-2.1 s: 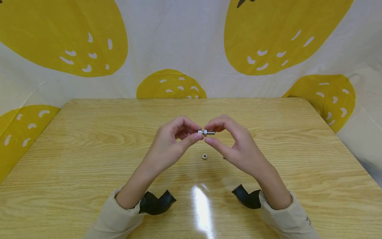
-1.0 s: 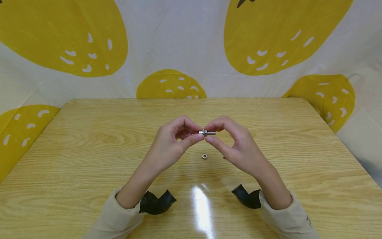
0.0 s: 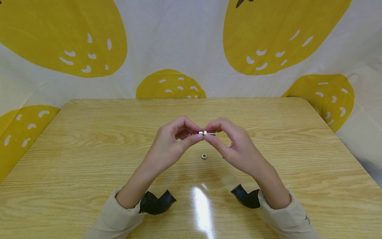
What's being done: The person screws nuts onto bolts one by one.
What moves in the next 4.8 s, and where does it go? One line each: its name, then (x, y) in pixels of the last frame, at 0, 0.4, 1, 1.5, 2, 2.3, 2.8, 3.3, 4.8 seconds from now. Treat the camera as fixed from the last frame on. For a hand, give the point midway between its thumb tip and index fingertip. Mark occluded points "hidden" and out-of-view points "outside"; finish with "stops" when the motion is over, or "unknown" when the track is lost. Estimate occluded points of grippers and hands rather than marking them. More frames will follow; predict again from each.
short silver bolt: (207, 133) (207, 133) (206, 133) (207, 133) (206, 132) (207, 134) (203, 133) (207, 133) (164, 139)
left hand: (202, 136) (201, 135) (200, 135) (201, 136) (200, 135) (201, 136) (201, 137) (201, 136) (158, 138)
right hand: (205, 138) (205, 135) (204, 139) (204, 138) (203, 136) (204, 137) (204, 137) (203, 137) (214, 143)

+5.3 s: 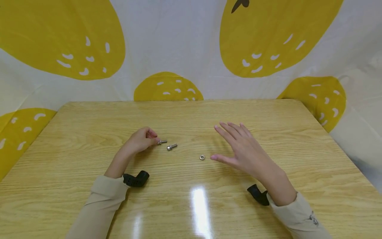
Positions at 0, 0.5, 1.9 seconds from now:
left hand: (156, 138) (201, 145) (233, 163)

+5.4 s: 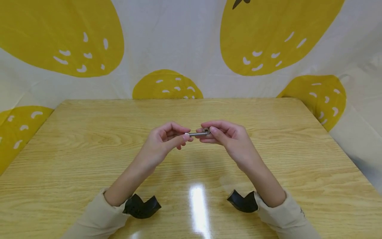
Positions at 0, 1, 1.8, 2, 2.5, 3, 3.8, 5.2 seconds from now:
right hand: (204, 128) (204, 129) (203, 135) (204, 134) (208, 129) (207, 136) stops

